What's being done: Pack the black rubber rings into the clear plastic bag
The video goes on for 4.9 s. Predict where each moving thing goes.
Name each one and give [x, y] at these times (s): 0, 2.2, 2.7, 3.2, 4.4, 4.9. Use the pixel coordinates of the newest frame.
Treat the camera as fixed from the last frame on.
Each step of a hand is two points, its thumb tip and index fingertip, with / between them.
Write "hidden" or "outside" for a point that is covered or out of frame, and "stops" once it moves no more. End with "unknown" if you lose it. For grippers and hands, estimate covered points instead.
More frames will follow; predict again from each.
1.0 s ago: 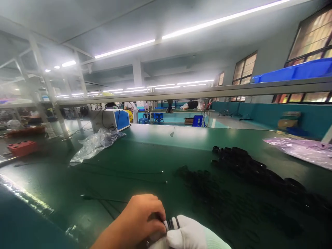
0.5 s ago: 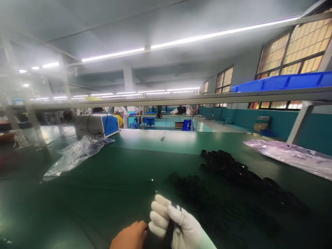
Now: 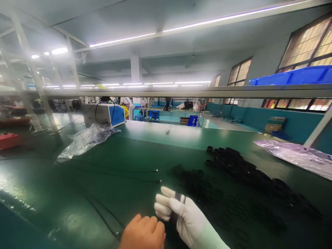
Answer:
black cable: [175, 213] hidden [176, 227] [166, 222] [163, 228] [166, 228]

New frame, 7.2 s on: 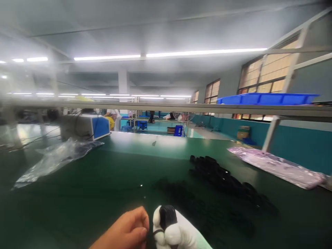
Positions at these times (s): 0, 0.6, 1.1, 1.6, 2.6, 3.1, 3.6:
black cable: [168, 218] [154, 231] [148, 235] [160, 230] [150, 239] [147, 235] [144, 227]
left hand: [146, 244]/[145, 244] outside/[148, 214] outside/[143, 248] [143, 222]/[147, 221] [141, 218]/[152, 209] [137, 219]/[149, 212] [137, 217]/[148, 212]
right hand: [166, 241]/[157, 226] outside/[140, 229] outside/[140, 221] outside/[148, 223] [154, 219]/[143, 224] [150, 222]/[139, 225] [144, 241]/[137, 225]

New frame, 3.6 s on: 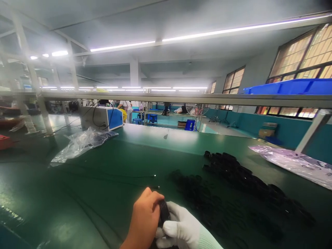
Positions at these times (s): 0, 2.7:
black cable: [117, 184] [150, 217]
left hand: [155, 204]/[165, 201] [152, 220]/[157, 222]
right hand: [165, 227]/[156, 211] [156, 225]/[147, 235]

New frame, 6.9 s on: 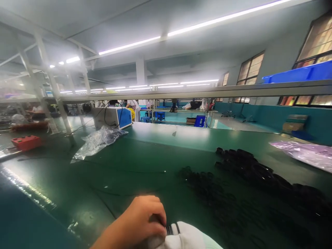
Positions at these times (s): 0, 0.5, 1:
black cable: [172, 229] [187, 212] [181, 220]
left hand: [167, 234]/[164, 228] [155, 210]/[161, 214] [173, 223]/[165, 229]
right hand: [166, 244]/outside [189, 193]/[180, 188] [176, 209]/[170, 203]

